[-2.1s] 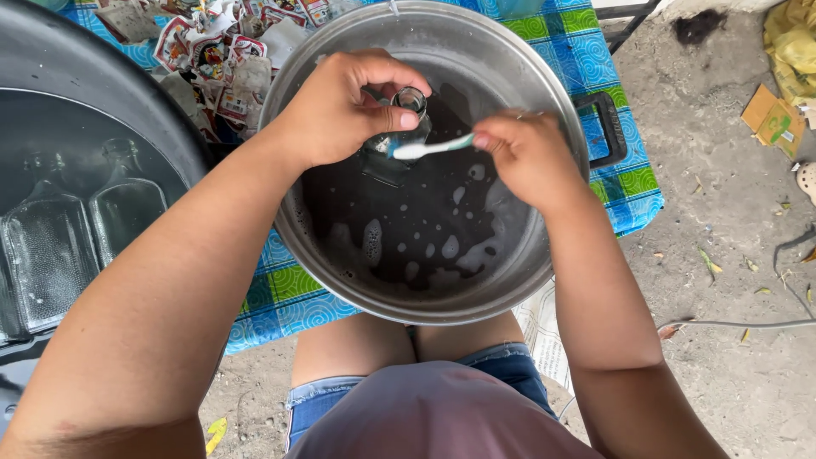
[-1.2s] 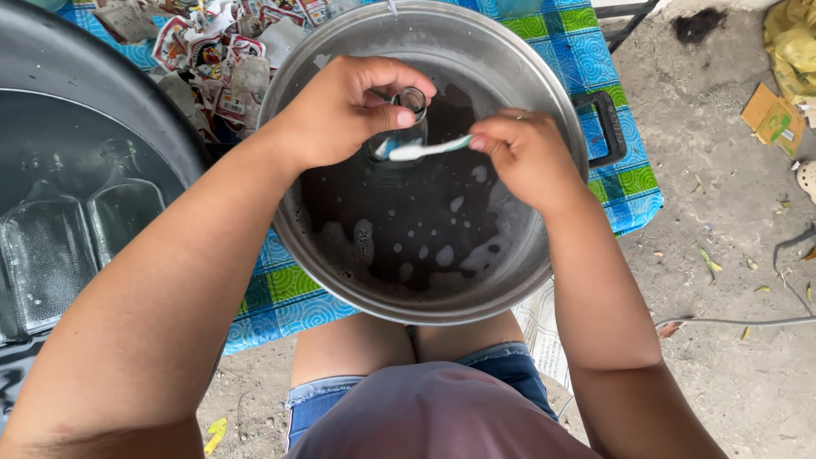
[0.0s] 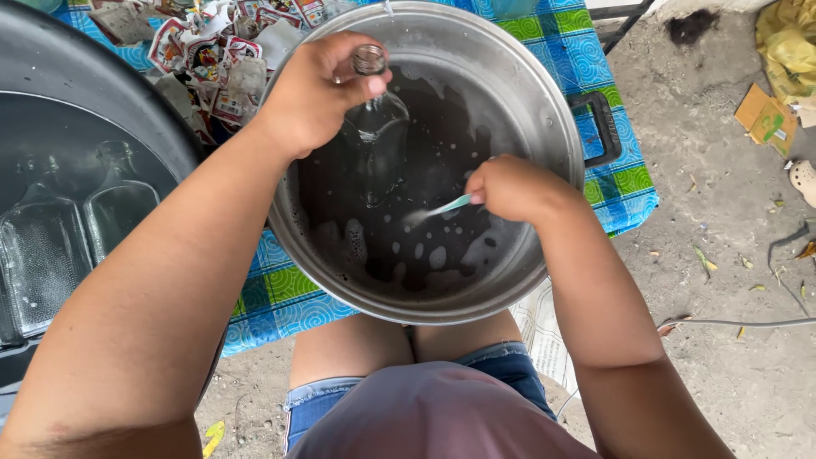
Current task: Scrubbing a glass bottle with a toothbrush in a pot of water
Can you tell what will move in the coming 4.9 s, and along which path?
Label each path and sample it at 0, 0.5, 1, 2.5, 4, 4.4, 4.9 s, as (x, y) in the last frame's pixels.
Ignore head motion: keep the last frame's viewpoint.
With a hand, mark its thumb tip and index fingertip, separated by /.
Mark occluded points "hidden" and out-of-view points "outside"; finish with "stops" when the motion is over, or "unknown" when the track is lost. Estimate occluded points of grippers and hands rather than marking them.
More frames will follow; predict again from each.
clear glass bottle: (375, 130) (379, 128) (375, 131) (365, 156) (364, 144) stops
white and green toothbrush: (451, 205) (421, 163) (421, 169) (444, 213) (423, 196) (429, 207) (421, 174)
left hand: (378, 89)/(384, 58) (381, 98)/(383, 69) (382, 85)/(372, 83) (372, 98)/(377, 71) (365, 96)/(362, 52) (374, 100)/(370, 62) (363, 92)/(375, 63)
right hand: (492, 201)/(472, 202) (458, 157)/(447, 150) (460, 163)/(448, 161) (481, 202)/(468, 208) (459, 191)/(451, 192) (460, 195)/(454, 197) (456, 167)/(444, 162)

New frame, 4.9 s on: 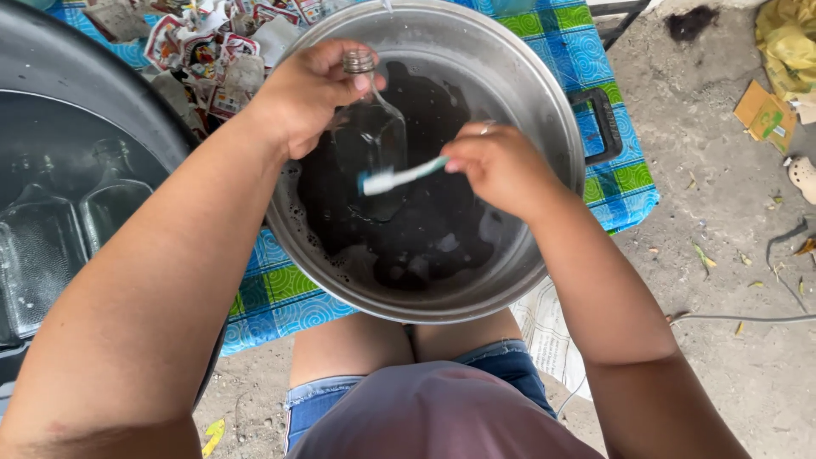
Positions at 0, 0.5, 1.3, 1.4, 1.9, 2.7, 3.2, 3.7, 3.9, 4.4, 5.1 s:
white and green toothbrush: (422, 170) (414, 156) (420, 190) (418, 156) (409, 178) (415, 179) (430, 215) (419, 175) (420, 194) (427, 137) (423, 156)
left hand: (364, 86)/(376, 58) (374, 102)/(383, 62) (375, 78)/(366, 92) (376, 75)/(366, 95) (375, 86)/(361, 95) (373, 100)/(360, 94) (375, 78)/(372, 83) (380, 95)/(383, 78) (378, 84)/(378, 70) (377, 91)/(378, 71) (380, 99)/(381, 79)
right hand: (458, 163)/(445, 158) (451, 156)/(442, 148) (453, 184)/(443, 179) (451, 158)/(447, 151) (448, 175)/(440, 175) (457, 171)/(446, 174) (458, 207)/(453, 201) (453, 174)/(446, 173) (458, 186)/(446, 190) (451, 146)/(457, 142) (457, 155)/(449, 148)

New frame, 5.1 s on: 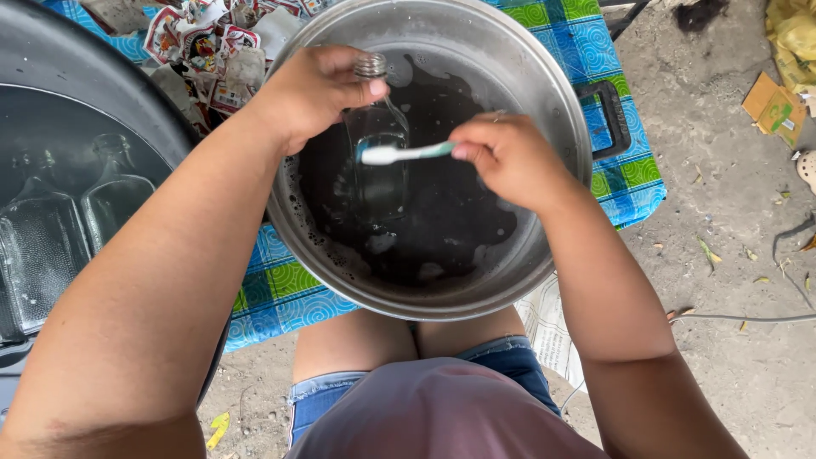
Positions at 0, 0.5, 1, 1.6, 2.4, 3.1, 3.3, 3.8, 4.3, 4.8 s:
white and green toothbrush: (425, 152) (425, 178) (421, 175) (427, 183) (432, 168) (434, 181) (439, 139) (424, 191) (436, 202) (423, 169)
right hand: (459, 150)/(451, 144) (465, 169)/(451, 170) (467, 165)/(452, 169) (469, 172)/(453, 173) (475, 162)/(458, 155) (477, 168)/(465, 168) (482, 145)/(469, 136) (469, 174)/(456, 179) (472, 191)/(461, 189) (463, 160)/(450, 158)

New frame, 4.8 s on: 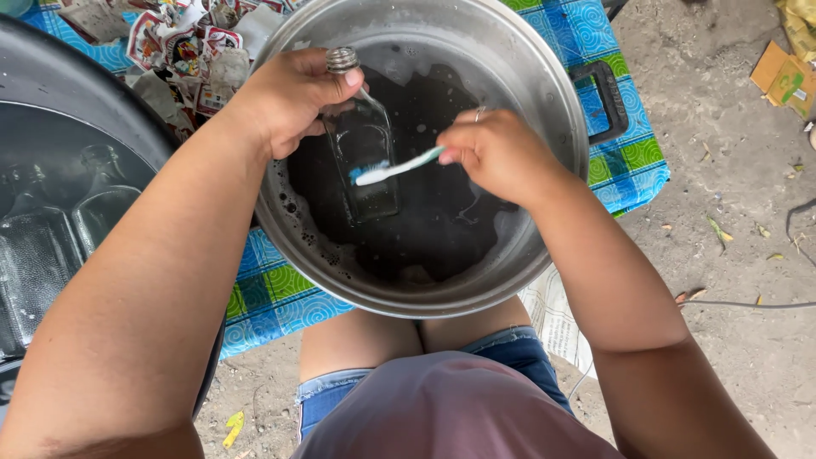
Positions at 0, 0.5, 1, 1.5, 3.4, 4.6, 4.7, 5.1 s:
clear glass bottle: (361, 142) (366, 138) (368, 145) (367, 145) (370, 161) (368, 151) (363, 149) (375, 138)
white and green toothbrush: (413, 163) (431, 193) (415, 155) (420, 182) (452, 216) (434, 217) (427, 207) (433, 172)
left hand: (357, 78)/(361, 79) (364, 85)/(361, 70) (365, 88)/(364, 76) (369, 90)/(368, 76) (386, 131)/(385, 102) (374, 110)/(377, 96) (373, 95)/(376, 89) (371, 108)/(383, 86)
right hand: (454, 152)/(439, 150) (466, 174)/(453, 174) (452, 144)/(444, 142) (455, 167)/(445, 171) unknown

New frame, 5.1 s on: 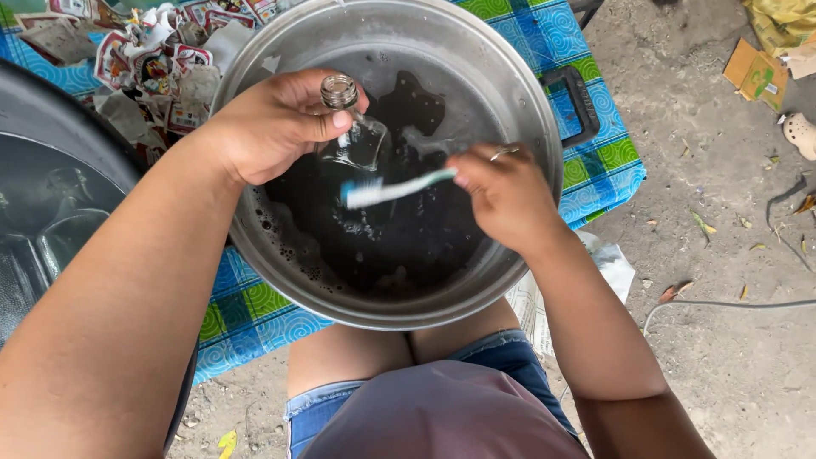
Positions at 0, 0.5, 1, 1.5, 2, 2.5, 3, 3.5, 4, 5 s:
clear glass bottle: (353, 156) (353, 158) (352, 162) (350, 160) (359, 160) (349, 165) (363, 157) (363, 156) (343, 159) (364, 168)
white and green toothbrush: (413, 186) (415, 204) (414, 213) (404, 176) (421, 213) (409, 177) (422, 207) (416, 171) (423, 209) (424, 213)
left hand: (346, 126)/(358, 103) (341, 126)/(360, 92) (351, 142)/(359, 119) (351, 130)/(361, 108) (355, 130)/(360, 111) (352, 120)/(362, 90) (362, 120)/(368, 96) (375, 131)/(367, 109) (350, 130)/(355, 110) (365, 141)/(369, 123)
right hand: (473, 181)/(449, 174) (473, 192)/(450, 187) (459, 196)/(440, 196) (462, 173)/(444, 166) (464, 201)/(454, 205) (459, 176)/(442, 166) (474, 185)/(452, 186) (465, 169)/(451, 164) (447, 199)/(451, 193) (459, 195)/(451, 191)

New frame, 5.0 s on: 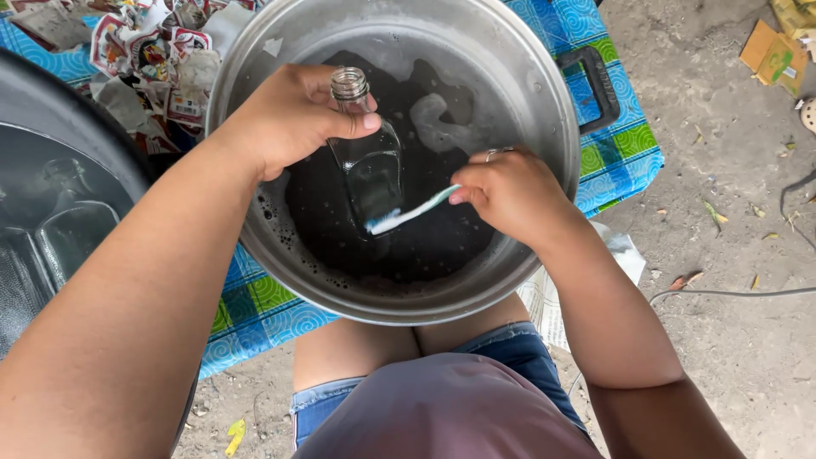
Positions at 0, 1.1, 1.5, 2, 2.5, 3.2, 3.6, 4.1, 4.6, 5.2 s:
clear glass bottle: (367, 158) (361, 159) (365, 151) (377, 163) (358, 159) (356, 156) (347, 153) (366, 151) stops
white and green toothbrush: (428, 204) (428, 172) (426, 184) (429, 164) (424, 213) (423, 193) (425, 213) (424, 174) stops
left hand: (368, 129)/(372, 111) (371, 138)/(367, 120) (374, 112)/(368, 104) (377, 130)/(376, 116) (356, 119)/(360, 99) (359, 119)/(360, 101) (345, 101)/(339, 95) (376, 117)/(377, 102) (383, 112)/(381, 92) (385, 142)/(357, 100)
right hand: (465, 185)/(456, 181) (457, 173)/(455, 164) (464, 170)/(449, 160) (466, 163)/(456, 157) (468, 194)/(453, 193) (449, 173)/(456, 173) (453, 200)/(460, 201) (455, 165)/(464, 162) (456, 165)/(462, 166) (454, 169)/(459, 168)

